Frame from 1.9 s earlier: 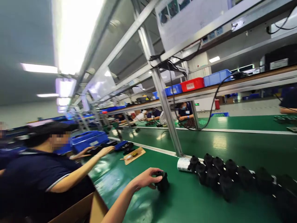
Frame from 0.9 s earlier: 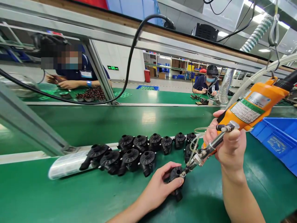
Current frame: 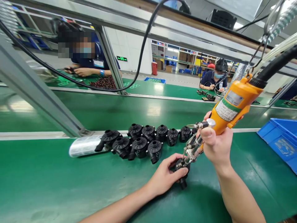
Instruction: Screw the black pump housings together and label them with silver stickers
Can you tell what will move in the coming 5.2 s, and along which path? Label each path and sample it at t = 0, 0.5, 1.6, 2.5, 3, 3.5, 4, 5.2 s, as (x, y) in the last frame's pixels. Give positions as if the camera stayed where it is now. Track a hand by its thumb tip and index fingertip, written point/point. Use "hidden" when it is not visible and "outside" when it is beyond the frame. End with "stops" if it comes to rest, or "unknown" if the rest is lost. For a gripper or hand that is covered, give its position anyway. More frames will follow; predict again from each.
orange electric screwdriver: (227, 111) (270, 132) (239, 116) (251, 112) (255, 111) (252, 111) (225, 111) (258, 116)
left hand: (189, 170)/(188, 162) (193, 194)/(191, 160) (193, 193)/(192, 163) unknown
right hand: (195, 127)/(204, 122) (287, 136)/(261, 114) (203, 147)/(203, 123) unknown

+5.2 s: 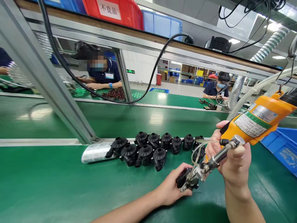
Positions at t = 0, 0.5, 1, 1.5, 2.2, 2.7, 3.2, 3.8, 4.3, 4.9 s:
orange electric screwdriver: (248, 124) (218, 133) outside outside (255, 119) (223, 121) (235, 120) (260, 129) (238, 129) (219, 130)
black pump housing: (188, 179) (190, 182) (195, 183) (226, 181) stops
black pump housing: (194, 153) (194, 153) (194, 153) (198, 155) (188, 175) (187, 177) (186, 178) (186, 180) (186, 181) (189, 179)
left hand: (195, 197)/(194, 172) (195, 194)/(195, 176) (194, 197)/(192, 169) (203, 165)/(194, 149) (187, 181)/(188, 165) (190, 181)/(190, 167) (189, 189)/(188, 165) (191, 194)/(190, 169) (192, 193)/(191, 173) (191, 192)/(191, 168)
right hand: (233, 154)/(220, 128) (189, 158)/(197, 142) outside outside/(281, 128) (241, 129)/(228, 120) (203, 132)/(209, 129) (213, 128)/(218, 125) (250, 154)/(227, 128) (213, 153)/(208, 133) (195, 149)/(202, 135)

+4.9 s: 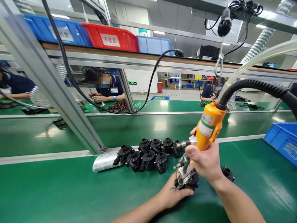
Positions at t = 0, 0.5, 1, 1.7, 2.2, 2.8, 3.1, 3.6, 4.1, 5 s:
orange electric screwdriver: (207, 130) (280, 137) (274, 126) (237, 122) (213, 124) (253, 125) (256, 132) (219, 131) (202, 136) outside
black pump housing: (190, 180) (205, 169) stops
black pump housing: (162, 162) (162, 162) (179, 179) (186, 182) (187, 183) (187, 185) (190, 186) (190, 189) (191, 188) (223, 170)
left hand: (194, 193)/(194, 170) (190, 190)/(194, 169) (179, 178)/(184, 171) (191, 189)/(190, 177) (190, 190)/(190, 179) (192, 207)/(192, 177) (198, 205)/(196, 179) (198, 205)/(196, 186) (197, 203)/(196, 189) (225, 180)/(222, 153)
right hand: (184, 149)/(194, 136) outside/(275, 122) (268, 137)/(246, 121) (224, 139)/(216, 126) (191, 141)/(201, 134) (231, 146)/(229, 128) (258, 157)/(232, 131) (193, 159)/(198, 136) (174, 160)/(186, 146) outside

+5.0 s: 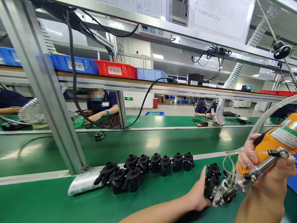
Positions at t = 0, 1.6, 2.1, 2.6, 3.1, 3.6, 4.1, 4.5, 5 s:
orange electric screwdriver: (274, 144) (209, 133) (194, 137) (197, 137) (200, 138) (183, 144) (207, 140) (260, 141) (242, 132)
black pump housing: (188, 162) (170, 193) (173, 195) (174, 197) (175, 200) (176, 201) (176, 201) (199, 176) (199, 176)
black pump housing: (178, 162) (178, 162) (178, 162) (178, 162) (178, 162) (178, 162) (178, 162) (178, 162) (175, 191)
left hand: (214, 201)/(211, 169) (177, 203)/(178, 188) (177, 205)/(178, 188) (179, 216)/(179, 191) (182, 217)/(180, 193) (180, 216)/(181, 194) (181, 214)/(181, 189) (185, 179)/(190, 163) (179, 197)/(183, 190)
right hand: (285, 157)/(252, 140) (197, 145)/(198, 137) (176, 148)/(185, 144) unknown

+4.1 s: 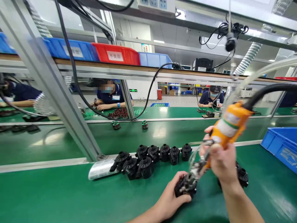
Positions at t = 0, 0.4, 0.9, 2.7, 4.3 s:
orange electric screwdriver: (225, 131) (295, 134) (270, 124) (250, 134) (257, 169)
black pump housing: (187, 187) (208, 165) (208, 165) (208, 165) hidden
black pump housing: (186, 152) (186, 152) (186, 178) (187, 187) (203, 175)
left hand: (192, 198)/(190, 176) (195, 167)/(199, 153) (189, 183)/(193, 177) (192, 207)/(189, 181) (181, 179)/(185, 161)
right hand: (210, 148)/(209, 135) outside/(264, 130) (264, 137)/(241, 126) (238, 153)/(230, 132) (279, 140)/(261, 138)

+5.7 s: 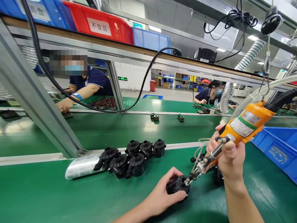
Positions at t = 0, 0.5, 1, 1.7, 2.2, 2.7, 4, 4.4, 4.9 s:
orange electric screwdriver: (240, 128) (215, 130) (280, 151) (230, 129) (205, 138) (272, 135) (226, 129) (208, 134) (252, 131)
black pump housing: (180, 187) (180, 188) (184, 189) (185, 191) (184, 192) (184, 164) stops
black pump housing: (159, 148) (159, 148) (159, 148) (159, 148) (159, 148) (159, 148) (172, 192) (172, 193) (179, 194)
left hand: (186, 195)/(182, 181) (186, 194)/(182, 181) (189, 205)/(185, 182) (192, 203)/(189, 178) (190, 201)/(191, 181) (181, 180)/(181, 163) (179, 197)/(180, 181) (181, 196)/(180, 185) (186, 213)/(183, 184)
right hand: (228, 141)/(219, 130) (194, 145)/(200, 139) outside/(272, 131) (215, 146)/(208, 130) (173, 166)/(187, 151) (259, 160)/(234, 135) (206, 146)/(205, 133) (183, 149)/(193, 149) (246, 156)/(225, 133)

